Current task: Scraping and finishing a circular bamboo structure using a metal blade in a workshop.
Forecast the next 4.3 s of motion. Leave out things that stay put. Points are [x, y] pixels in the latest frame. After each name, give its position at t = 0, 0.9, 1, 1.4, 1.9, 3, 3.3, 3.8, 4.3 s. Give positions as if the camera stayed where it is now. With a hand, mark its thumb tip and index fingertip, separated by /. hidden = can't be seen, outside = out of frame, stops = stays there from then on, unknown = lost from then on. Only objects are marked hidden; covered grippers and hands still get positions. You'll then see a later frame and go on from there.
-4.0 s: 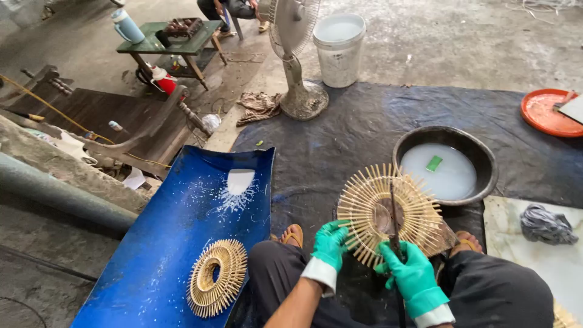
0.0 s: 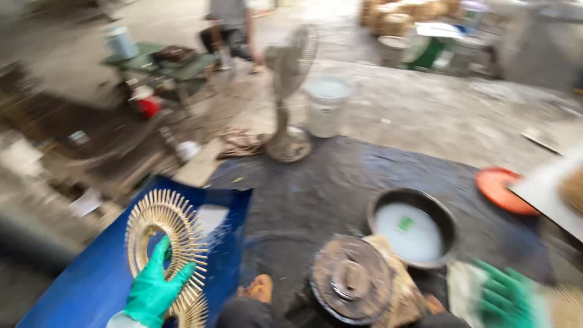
circular spoked bamboo frame: [164, 248] [378, 273] [379, 273] [365, 289] [340, 233] [368, 255] [368, 245] [366, 253] [358, 242]
long dark metal blade: hidden [434, 319] [436, 323] outside outside outside outside outside outside
left hand: [196, 268]/[173, 238] outside/[368, 296] outside/[353, 297] [333, 315]/[354, 305] [310, 258]/[306, 245] [333, 277]/[329, 253] [331, 274]/[326, 250] [332, 277]/[328, 256] [319, 260]/[317, 249]
right hand: [454, 296]/[427, 295] [426, 308]/[412, 301] [431, 310]/[416, 303] [428, 306]/[409, 305] outside/[403, 312] outside/[380, 327] outside outside/[385, 321] outside/[390, 315]

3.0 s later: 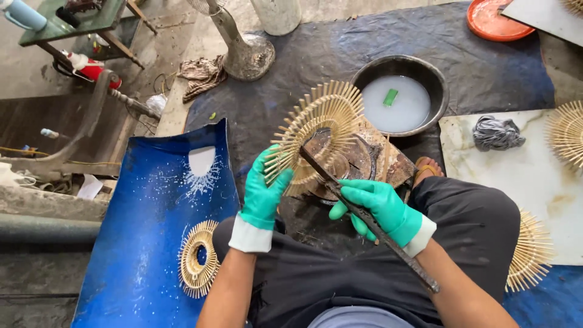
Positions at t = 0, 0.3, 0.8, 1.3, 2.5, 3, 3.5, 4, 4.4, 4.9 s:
circular spoked bamboo frame: [315, 138] [311, 129] [312, 137] [308, 132] [308, 131] [303, 130] [312, 133] [300, 126] [304, 128] [314, 131]
long dark metal blade: [368, 219] [369, 215] [368, 218] [381, 233] [369, 215] [371, 220] [369, 218] [372, 211] [370, 216] [370, 217]
left hand: [288, 170]/[279, 151] [285, 168]/[272, 149] [288, 170]/[279, 153] [278, 162]/[274, 153] [285, 167]/[276, 151] [275, 162]/[269, 152] [279, 161]/[274, 148] [275, 160]/[267, 147] [272, 162]/[266, 152] [280, 162]/[272, 146]
right hand: [347, 189]/[335, 193] [352, 182]/[339, 192] [353, 187]/[337, 186] [354, 185]/[339, 179] [352, 184]/[336, 176] [349, 187]/[334, 179] [349, 189]/[334, 182] [351, 179]/[336, 170] [349, 187]/[334, 180] [350, 186]/[336, 186]

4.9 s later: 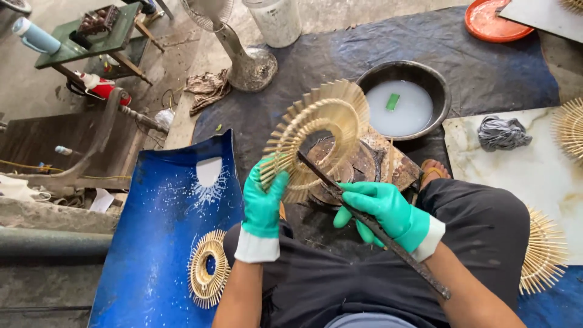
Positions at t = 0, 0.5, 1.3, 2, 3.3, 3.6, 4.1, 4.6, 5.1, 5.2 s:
circular spoked bamboo frame: [315, 141] [297, 130] [307, 136] [310, 138] [307, 139] [301, 139] [307, 136] [311, 142] [307, 141] [305, 140]
long dark metal blade: [373, 224] [367, 216] [382, 231] [377, 225] [374, 226] [376, 237] [379, 235] [370, 224] stops
left hand: [283, 173]/[275, 157] [277, 174]/[269, 163] [280, 173]/[276, 164] [280, 174]/[276, 163] [284, 178]/[273, 160] [272, 175]/[265, 167] [275, 175]/[268, 165] stops
right hand: [352, 194]/[339, 194] [348, 189]/[335, 179] [351, 194]/[338, 184] [353, 197]/[339, 190] [349, 195]/[337, 197] [344, 194]/[332, 184] [346, 195]/[334, 188] [349, 192]/[334, 185] [346, 198]/[332, 192] [346, 197]/[332, 192]

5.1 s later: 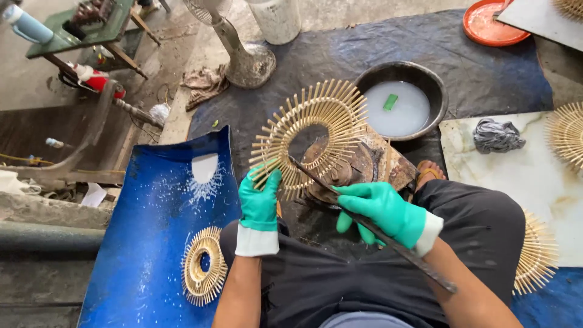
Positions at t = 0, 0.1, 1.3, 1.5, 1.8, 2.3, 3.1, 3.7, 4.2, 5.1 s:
long dark metal blade: [372, 225] [372, 226] [373, 221] [371, 218] [368, 227] [369, 226] [374, 224] [383, 238] [372, 223] [373, 226]
left hand: [276, 173]/[271, 163] [276, 174]/[271, 162] [285, 176]/[270, 156] [282, 173]/[276, 158] [275, 171]/[268, 161] [278, 173]/[273, 161] [291, 178]/[280, 156] [277, 173]/[270, 161] [274, 176]/[267, 165] [281, 176]/[272, 161]
right hand: [346, 196]/[333, 190] [346, 194]/[332, 190] [350, 187]/[336, 195] [351, 184]/[336, 183] [347, 192]/[335, 191] [350, 189]/[340, 190] [351, 192]/[340, 203] [348, 195]/[335, 188] [349, 192]/[336, 192] [350, 197]/[335, 194]

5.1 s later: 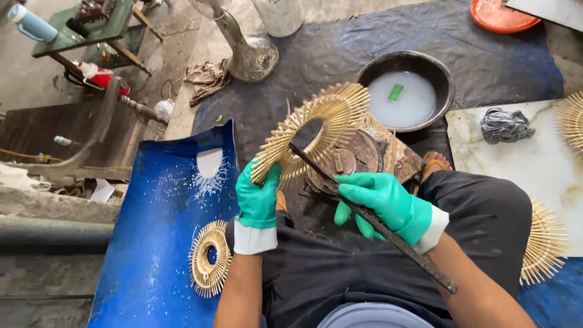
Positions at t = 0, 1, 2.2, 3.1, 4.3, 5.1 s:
circular spoked bamboo frame: [310, 133] [306, 134] [321, 168] [323, 167] [324, 170] [325, 172]
long dark metal blade: [372, 218] [374, 217] [383, 176] [367, 153] [398, 183] [395, 205]
round brown turntable mould: [340, 162] [340, 162] [340, 162] [340, 162] [325, 165] [326, 166]
left hand: [278, 170]/[269, 154] [282, 176]/[270, 159] [310, 199]/[316, 182] [307, 183]/[296, 169] [329, 179]/[316, 158] [325, 175]/[324, 162]
right hand: [348, 189]/[333, 187] [349, 187]/[333, 184] [371, 157]/[368, 167] [353, 155]/[361, 162] [390, 154]/[389, 150] [382, 181]/[377, 179]

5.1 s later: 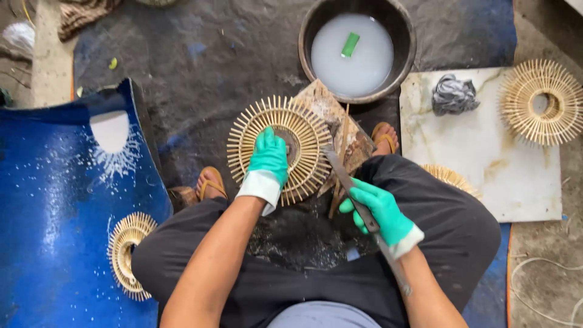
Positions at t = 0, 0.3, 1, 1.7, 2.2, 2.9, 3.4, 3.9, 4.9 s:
long dark metal blade: [365, 217] [364, 223] [361, 224] [361, 228] [361, 229] [351, 214] [369, 217] [370, 221] [361, 228]
left hand: [280, 155]/[277, 137] [282, 153]/[282, 137] [297, 158]/[280, 127] [295, 153]/[291, 126] [301, 157]/[302, 135] [300, 170]/[291, 151] [293, 168]/[290, 150] [290, 168]/[290, 147] [292, 161]/[290, 139]
right hand: [354, 189]/[345, 177] [355, 193]/[348, 180] [355, 194]/[348, 184] [355, 199]/[347, 189] [358, 196]/[350, 185] [350, 186]/[344, 175] [365, 189]/[356, 179] [364, 195]/[353, 187] [357, 195]/[351, 185]

